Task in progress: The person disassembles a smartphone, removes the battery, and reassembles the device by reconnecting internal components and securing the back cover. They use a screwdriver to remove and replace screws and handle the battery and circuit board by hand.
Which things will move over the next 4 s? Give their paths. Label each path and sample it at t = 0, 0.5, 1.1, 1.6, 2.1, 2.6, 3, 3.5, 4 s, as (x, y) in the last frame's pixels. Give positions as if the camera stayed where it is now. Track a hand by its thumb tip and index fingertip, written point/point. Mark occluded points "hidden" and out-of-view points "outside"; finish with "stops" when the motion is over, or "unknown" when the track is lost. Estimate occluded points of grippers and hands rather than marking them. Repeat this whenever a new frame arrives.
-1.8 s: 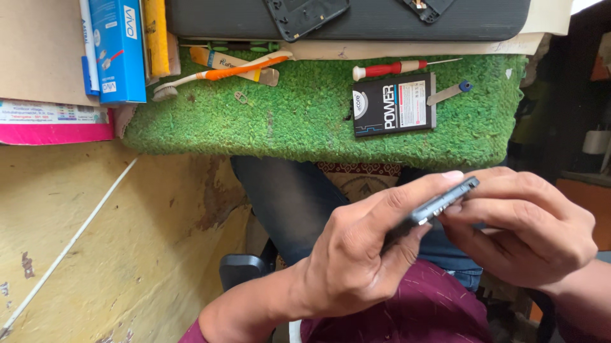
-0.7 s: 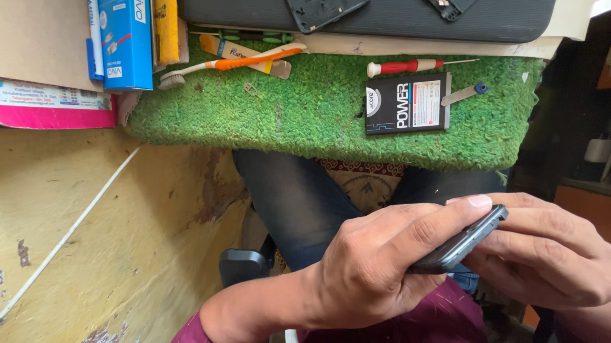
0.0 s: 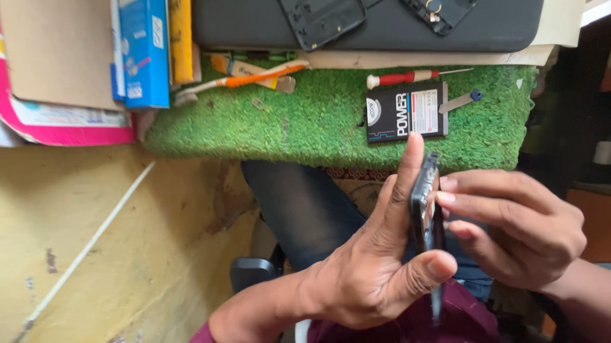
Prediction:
opened black smartphone: (430, 217) (469, 225) (475, 217) (470, 211) (462, 212) (456, 212) (456, 214) (456, 212) (454, 209)
left hand: (436, 274)/(385, 152) (424, 227)/(410, 179) (421, 198)/(427, 180) (419, 190)/(425, 165) (414, 188)/(420, 163) (407, 182)/(416, 157) (409, 183)/(416, 159) (407, 187)/(415, 162) (402, 184)/(410, 161)
right hand: (449, 223)/(450, 189) (493, 269)/(450, 196) (507, 260)/(453, 199) (480, 235)/(445, 206) (473, 236)/(439, 216) (475, 233)/(436, 219) (475, 235)/(435, 223) (463, 249)/(435, 217) (469, 245)/(432, 210)

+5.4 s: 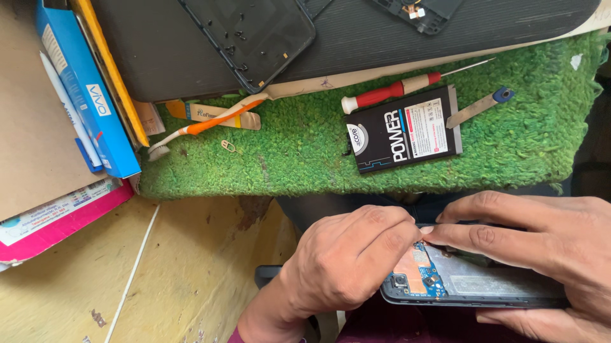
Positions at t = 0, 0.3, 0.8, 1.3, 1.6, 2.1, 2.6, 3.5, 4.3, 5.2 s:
opened black smartphone: (482, 269) (480, 268) (478, 270) (476, 272) (472, 275) (466, 314) (399, 310) (411, 311) (420, 313) (417, 302)
left hand: (405, 252)/(414, 224) (404, 251)/(410, 223) (402, 255)/(407, 229) (411, 261)/(414, 230) (402, 257)/(408, 235) (408, 301)/(407, 303) outside outside/(429, 341) (413, 331)/(441, 339) (416, 331)/(432, 329)
right hand: (485, 319)/(436, 227) (483, 321)/(431, 228) (478, 316)/(428, 233) (477, 315)/(430, 236) (483, 328)/(431, 235) (480, 297)/(435, 273) outside outside/(458, 335) outside/(455, 341) outside/(447, 329)

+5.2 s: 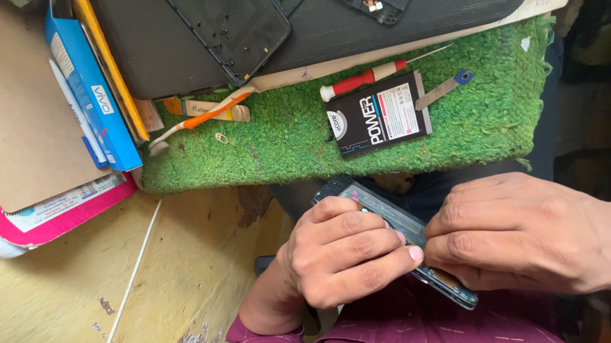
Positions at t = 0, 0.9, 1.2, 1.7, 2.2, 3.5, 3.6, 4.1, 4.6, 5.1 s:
opened black smartphone: (401, 235) (384, 235) (386, 248) (391, 249) (392, 248) (396, 248) (395, 249) (396, 257) (397, 254) (422, 248)
left hand: (400, 257)/(411, 248) (380, 260)/(395, 253) (383, 268)/(399, 262) (388, 270)/(402, 266) (387, 269)/(406, 263) (394, 281)/(399, 277) (394, 286)/(398, 280) (394, 289)/(402, 283) (391, 290)/(401, 280) (384, 248)/(391, 215)
right hand: (448, 280)/(427, 255) (432, 275)/(421, 243) (427, 279)/(428, 248) (434, 276)/(429, 247) (434, 270)/(428, 250) (477, 277)/(437, 274) (478, 279)/(438, 280) (471, 279)/(436, 289) (482, 276)/(449, 279) (456, 225)/(459, 197)

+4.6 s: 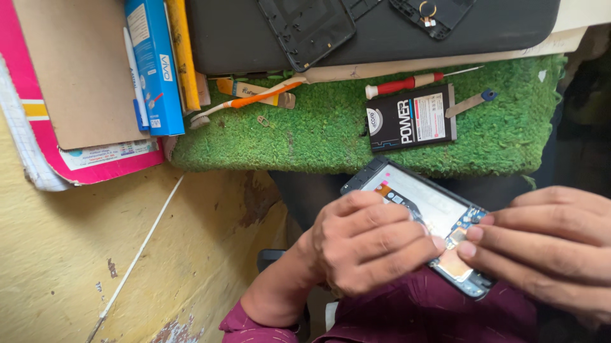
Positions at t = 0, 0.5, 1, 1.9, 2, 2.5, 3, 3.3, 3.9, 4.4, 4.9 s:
opened black smartphone: (425, 225) (449, 219) (439, 177) (419, 198) (420, 199) (421, 203) (422, 205) (423, 205) (418, 207) (420, 203) (425, 200)
left hand: (420, 252)/(434, 238) (413, 220)/(420, 194) (439, 203)/(421, 184) (428, 209)/(416, 170) (428, 211)/(417, 171) (423, 217)/(418, 170) (418, 221)/(408, 173) (418, 220)/(409, 177) (411, 224)/(396, 175) (417, 226)/(380, 169) (417, 228)/(404, 177)
right hand: (497, 256)/(471, 250) (482, 201)/(493, 166) (468, 162)/(455, 144) (475, 169)/(476, 152) (474, 170)/(475, 156) (472, 169)/(472, 155) (472, 172)/(477, 165) (470, 170)/(476, 166) (470, 173)/(478, 170) (464, 176)/(473, 176) (464, 180)/(474, 181)

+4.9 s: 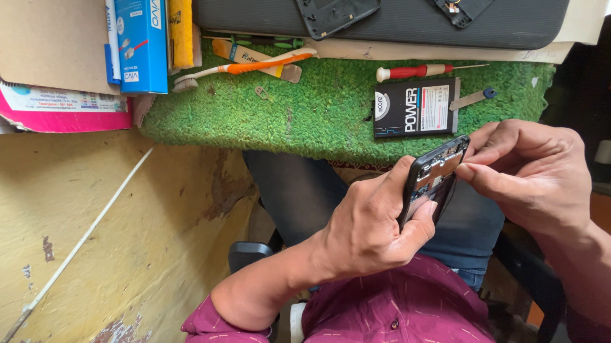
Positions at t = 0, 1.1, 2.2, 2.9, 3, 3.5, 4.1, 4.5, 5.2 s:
opened black smartphone: (432, 186) (428, 202) (406, 172) (415, 178) (419, 180) (411, 189) (414, 184) stops
left hand: (428, 211)/(420, 159) (434, 214)/(442, 161) (430, 190)/(405, 127) (435, 188)/(410, 149) (438, 192)/(415, 155) (438, 199)/(425, 152) (433, 199)/(409, 155) (429, 201)/(399, 157) (422, 199)/(385, 173)
right hand: (466, 171)/(477, 171) (464, 193)/(477, 150) (450, 210)/(446, 190) (450, 190)/(449, 178) (455, 186)/(455, 173) (457, 191)/(455, 186) (456, 192)/(453, 185) (461, 184)/(479, 160) (449, 192)/(454, 183)

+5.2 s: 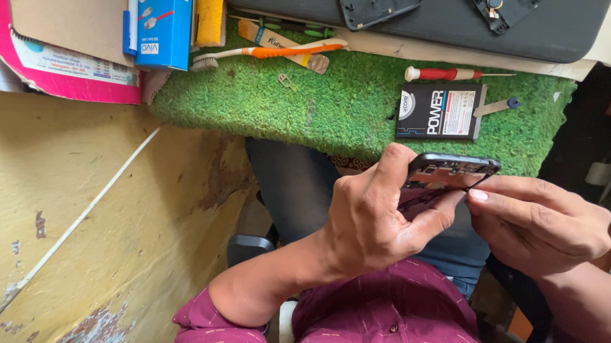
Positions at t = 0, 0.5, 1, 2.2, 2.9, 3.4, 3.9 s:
opened black smartphone: (444, 183) (449, 186) (453, 192) (454, 200) (457, 210) (465, 216) (467, 232)
left hand: (454, 200)/(419, 170) (458, 202)/(421, 174) (464, 203)/(417, 184) (464, 208)/(417, 191) (468, 217)/(420, 204) (477, 223)/(444, 203) (482, 244)/(450, 212)
right hand: (471, 196)/(480, 187) (475, 197)/(482, 191) (478, 204)/(481, 198) (477, 208)/(480, 204) (480, 221)/(484, 217) (478, 222)/(485, 218) (479, 239)/(491, 234)

